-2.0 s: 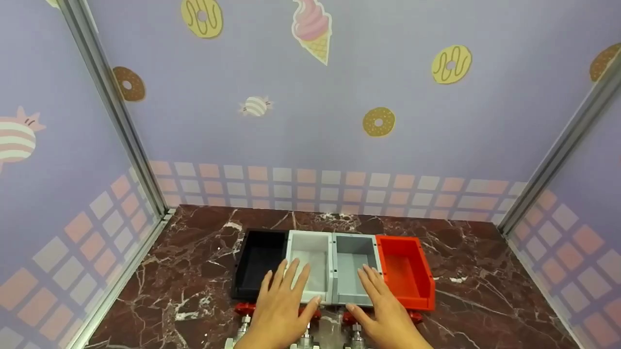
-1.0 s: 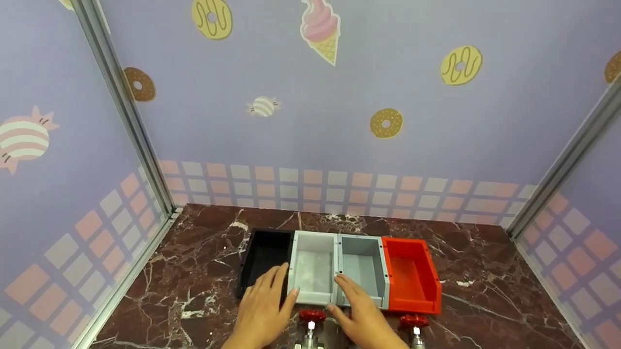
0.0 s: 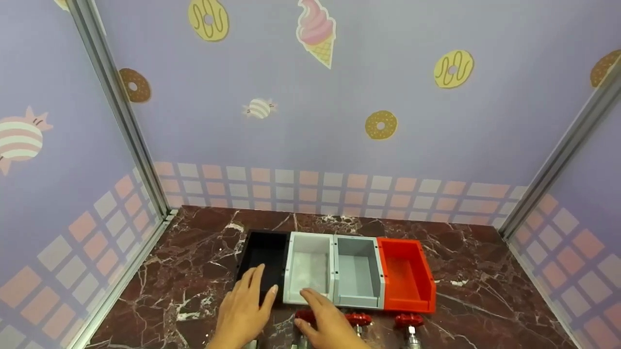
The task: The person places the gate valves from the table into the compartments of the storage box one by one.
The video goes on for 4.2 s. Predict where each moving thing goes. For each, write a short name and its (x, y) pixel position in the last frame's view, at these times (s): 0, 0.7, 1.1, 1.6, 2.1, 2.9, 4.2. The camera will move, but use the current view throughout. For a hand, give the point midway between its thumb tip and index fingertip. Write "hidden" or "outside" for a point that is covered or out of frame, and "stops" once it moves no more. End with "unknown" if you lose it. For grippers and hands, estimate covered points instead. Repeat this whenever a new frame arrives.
left hand: (268, 270) (255, 266) (248, 266) (237, 266) stops
right hand: (293, 301) (274, 310) (264, 319) (259, 318) (253, 319) (246, 321) (235, 321)

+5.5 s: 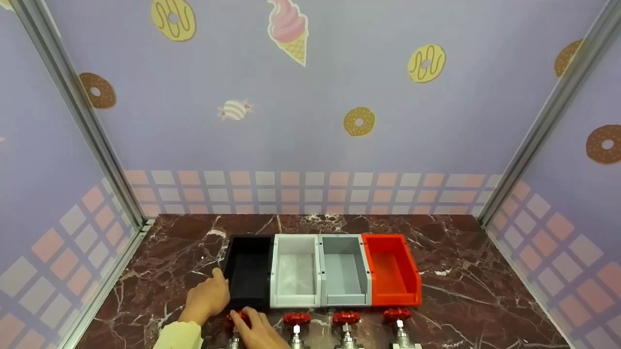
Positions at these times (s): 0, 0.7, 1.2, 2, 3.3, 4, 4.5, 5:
silver gate valve with red handwheel: (236, 333) (237, 332) (238, 329) (239, 324) (243, 311) (243, 304) (240, 300) (240, 299)
right hand: (229, 323) (235, 316) (237, 320) (233, 320) (241, 307) (241, 301) (238, 296) (238, 294)

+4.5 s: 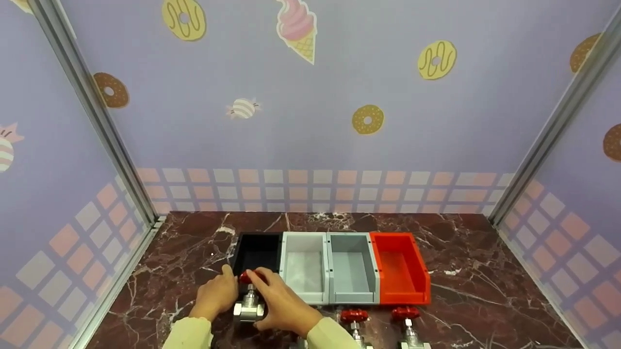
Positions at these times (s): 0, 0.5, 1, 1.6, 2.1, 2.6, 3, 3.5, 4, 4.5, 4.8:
silver gate valve with red handwheel: (249, 296) (249, 295) (250, 291) (253, 283) (253, 279) (254, 276) (254, 274) (255, 272) stops
right hand: (247, 293) (247, 290) (248, 287) (250, 280) (252, 275) (254, 271) (255, 269) (255, 267) (255, 265) stops

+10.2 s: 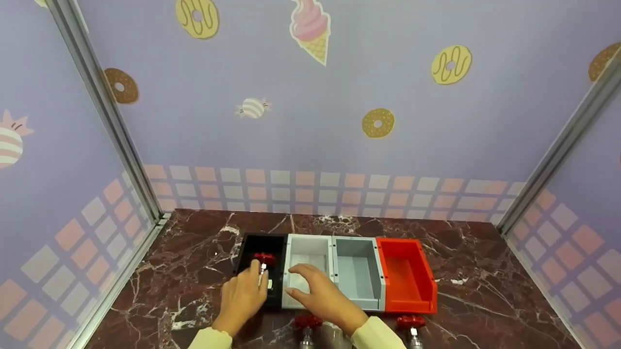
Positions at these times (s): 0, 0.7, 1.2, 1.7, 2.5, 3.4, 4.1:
left hand: (259, 267) (275, 273) (277, 274) (277, 275) (279, 278) stops
right hand: (283, 276) (294, 283) (298, 290) (301, 302) (302, 323) (302, 329) (301, 328)

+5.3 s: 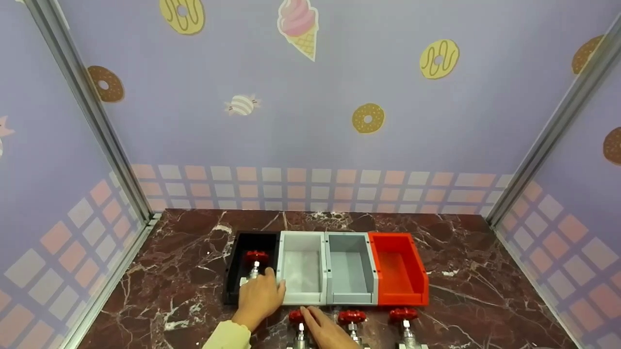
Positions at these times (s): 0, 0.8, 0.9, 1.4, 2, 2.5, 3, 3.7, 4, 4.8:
silver gate valve with red handwheel: (301, 333) (300, 334) (300, 333) (301, 330) (303, 326) (304, 320) (304, 317) (305, 305) (307, 302) (305, 293)
right hand: (298, 326) (297, 327) (297, 327) (298, 325) (299, 321) (300, 317) (300, 313) (304, 303) (305, 299) (303, 290)

